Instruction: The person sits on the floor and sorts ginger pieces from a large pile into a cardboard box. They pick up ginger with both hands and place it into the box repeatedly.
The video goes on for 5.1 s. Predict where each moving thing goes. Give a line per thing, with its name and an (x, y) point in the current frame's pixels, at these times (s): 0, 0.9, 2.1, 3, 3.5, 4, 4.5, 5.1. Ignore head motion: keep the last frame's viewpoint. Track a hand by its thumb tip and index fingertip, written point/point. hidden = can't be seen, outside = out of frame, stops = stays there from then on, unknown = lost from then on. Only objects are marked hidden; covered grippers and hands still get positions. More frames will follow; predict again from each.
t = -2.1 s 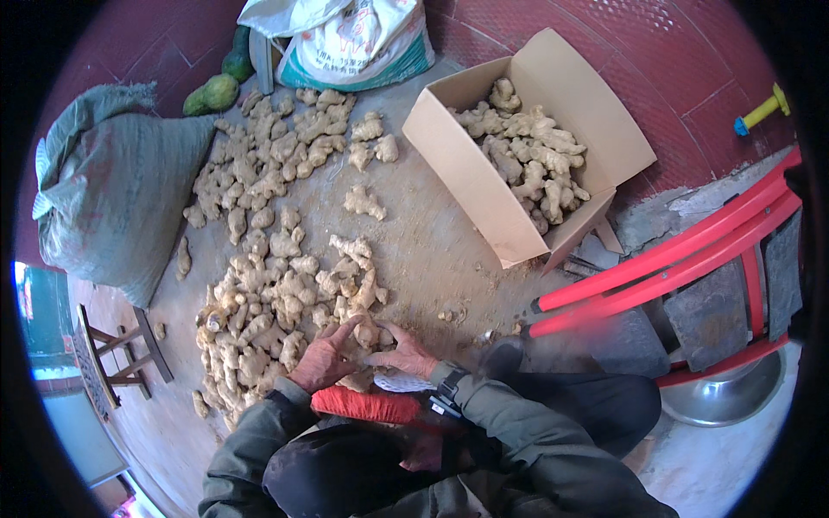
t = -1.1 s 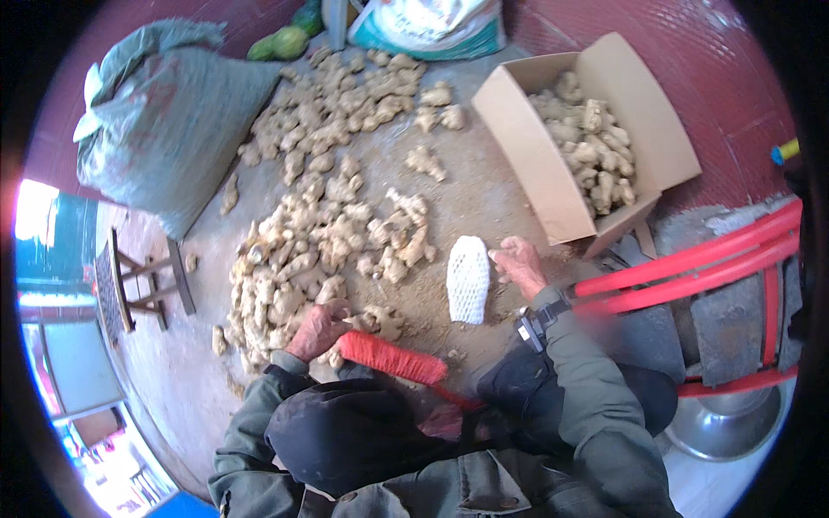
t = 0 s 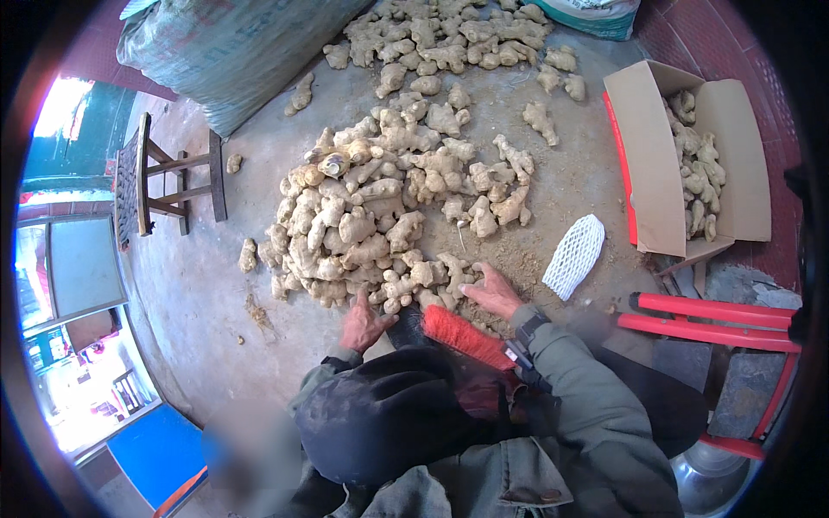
handful of ginger pieces: (434, 277) (451, 274) (681, 168) hidden hidden hidden hidden hidden
handful of ginger pieces: (495, 212) (495, 212) (495, 212) (495, 212) (495, 212) (495, 212) (501, 224) (485, 241)
left hand: (392, 316)/(367, 283) (421, 292)/(414, 273) (652, 193)/(661, 123) (444, 298)/(438, 282) (416, 242)/(405, 231) (443, 246)/(434, 220) (439, 251)/(438, 221) (435, 257)/(434, 217)
right hand: (461, 289)/(472, 265) (471, 268)/(476, 276) (697, 188)/(680, 174) (458, 310)/(468, 299) (476, 269)/(482, 274) (525, 208)/(529, 211) (507, 222)/(525, 210) (483, 253)/(485, 240)

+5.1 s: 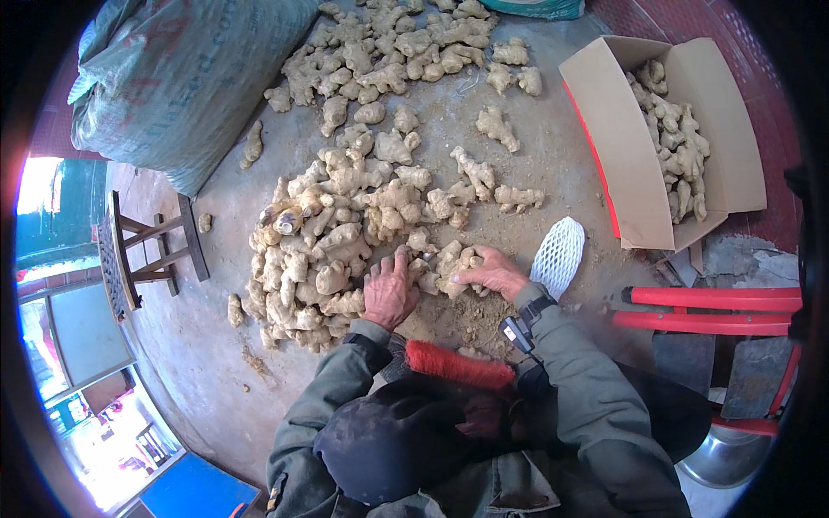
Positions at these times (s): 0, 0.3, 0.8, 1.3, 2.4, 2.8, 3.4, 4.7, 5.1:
handful of ginger pieces: (456, 268) (443, 280) (433, 296) (537, 235) hidden hidden hidden hidden hidden
knobbly ginger bunch: (519, 198) (519, 198) (519, 198) (519, 198) (519, 198) (519, 198) (519, 198) (447, 254) (381, 279)
left hand: (411, 288)/(403, 249) (413, 287)/(397, 248) (417, 292)/(408, 258) (545, 203)/(532, 149) (358, 387)/(359, 364) (388, 342)/(386, 314) (388, 299)/(400, 271) (318, 278)/(292, 260) (369, 283)/(346, 268)
right hand: (456, 279)/(460, 263) (448, 287)/(451, 265) (445, 300)/(442, 274) (559, 236)/(549, 204) (686, 192)/(679, 190) (594, 227)/(590, 226) (549, 245)/(548, 244) (442, 272)/(446, 272) (389, 270)/(380, 270)

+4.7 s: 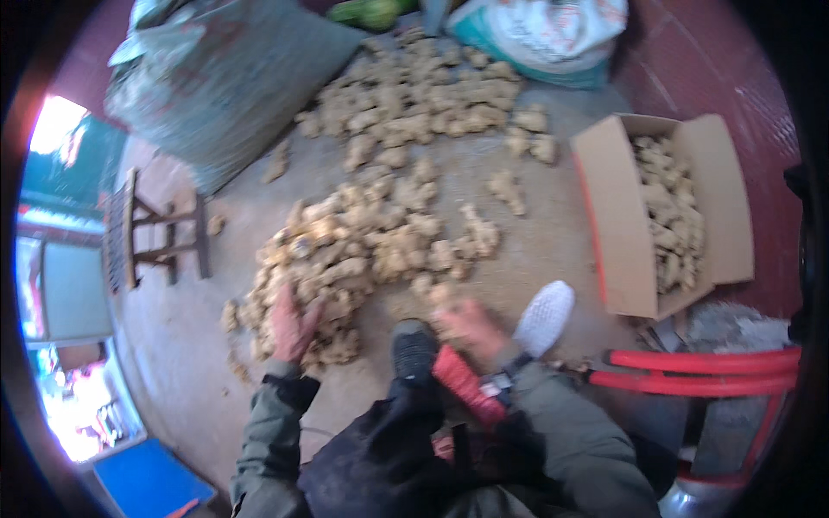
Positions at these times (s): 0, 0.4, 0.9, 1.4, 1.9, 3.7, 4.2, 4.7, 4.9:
knobbly ginger bunch: (443, 300) (379, 314) (544, 283) (654, 220) hidden hidden hidden hidden hidden
left hand: (321, 302)/(299, 281) (368, 315)/(348, 298) (565, 279)/(562, 243) (498, 280)/(497, 243) (305, 321)/(282, 298) (310, 256)/(296, 233) (329, 296)/(310, 272) (286, 306)/(258, 285) (275, 298)/(258, 289)
right hand: (436, 316)/(439, 317) (387, 307)/(378, 305) (574, 278)/(562, 259) (678, 276)/(673, 273) (657, 262)/(663, 259) (660, 264)/(658, 264) (662, 262)/(664, 260) (603, 260)/(602, 252) (455, 297)/(452, 300)

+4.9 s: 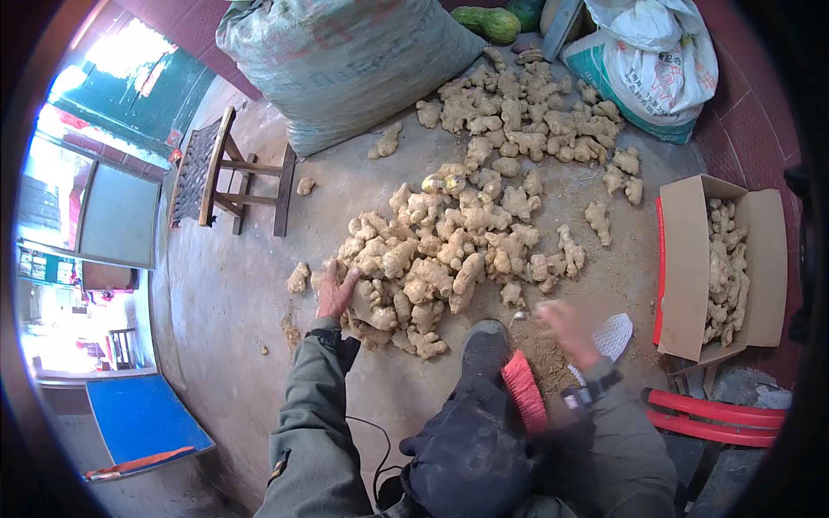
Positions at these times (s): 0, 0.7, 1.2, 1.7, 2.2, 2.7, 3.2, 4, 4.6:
handful of large ginger roots: (372, 304) (418, 290) (425, 303) (441, 317) (530, 333) (666, 298) (730, 224) hidden hidden
left hand: (356, 271)/(336, 259) (391, 303)/(378, 287) (417, 310)/(409, 259) (436, 327)/(444, 292) (538, 338)/(560, 312) (676, 281)/(681, 252) (520, 273)/(517, 262) (410, 278)/(399, 256) (473, 247)/(470, 196)
right hand: (541, 307)/(534, 310) (451, 283)/(475, 285) (452, 287)/(466, 286) (448, 316)/(455, 294) (538, 307)/(528, 288) (674, 290)/(653, 268) (740, 232)/(735, 231) (714, 255)/(721, 239) (724, 273)/(729, 259)

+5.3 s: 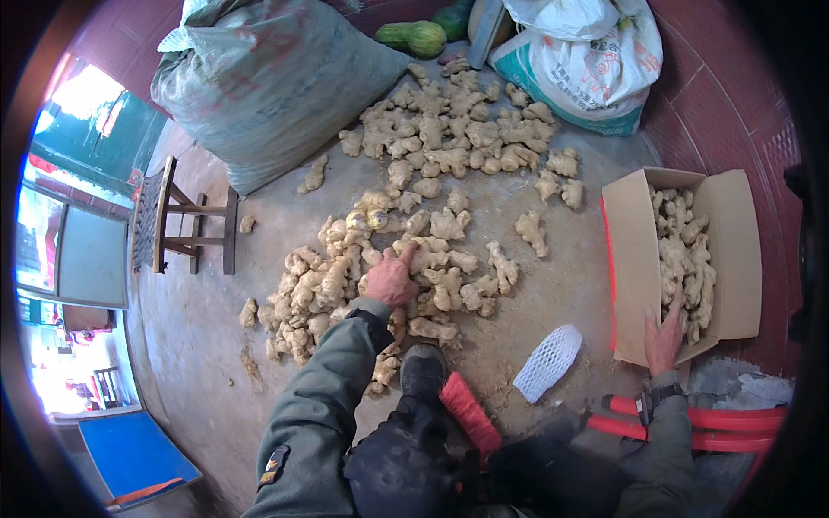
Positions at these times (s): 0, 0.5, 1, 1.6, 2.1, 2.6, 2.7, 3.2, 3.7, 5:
large branched ginger root: (404, 254) (414, 258) (402, 257) (666, 222) (684, 253) hidden hidden hidden hidden hidden
yellowish ginger root with purple tip: (369, 218) (369, 218) (369, 218) (369, 218) (369, 218) (369, 218) (368, 214) (431, 222) (682, 226) (682, 226)
left hand: (413, 283)/(411, 244) (400, 281)/(399, 249) (386, 281)/(383, 252) (630, 240)/(640, 195) (677, 234)/(662, 195) (373, 226)/(358, 200) (365, 234)/(355, 210) (412, 235)/(417, 230) (650, 270)/(657, 232) (338, 303)/(330, 258)
right hand: (654, 313)/(682, 284) (651, 313)/(681, 284) (647, 313)/(678, 284) (639, 311)/(674, 284) (637, 320)/(671, 288) (645, 314)/(677, 284) (645, 314)/(677, 285) (641, 314)/(677, 284) (639, 312)/(673, 284) (654, 310)/(681, 282)

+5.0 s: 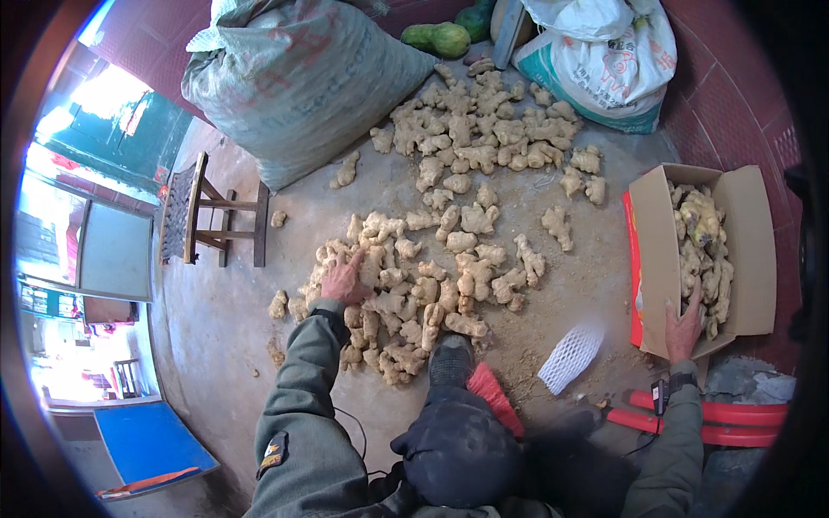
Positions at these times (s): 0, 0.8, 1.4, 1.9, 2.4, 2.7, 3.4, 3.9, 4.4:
plump pale ginger root: (370, 268) (370, 268) (373, 275) (383, 272) (635, 238) (717, 241) hidden hidden hidden
left hand: (368, 295)/(361, 251) (358, 300)/(366, 255) (364, 302)/(373, 262) (382, 303)/(371, 260) (668, 279)/(668, 209) (651, 254)/(649, 196) (335, 324)/(312, 311) (309, 337)/(288, 334) (310, 334)/(306, 335)

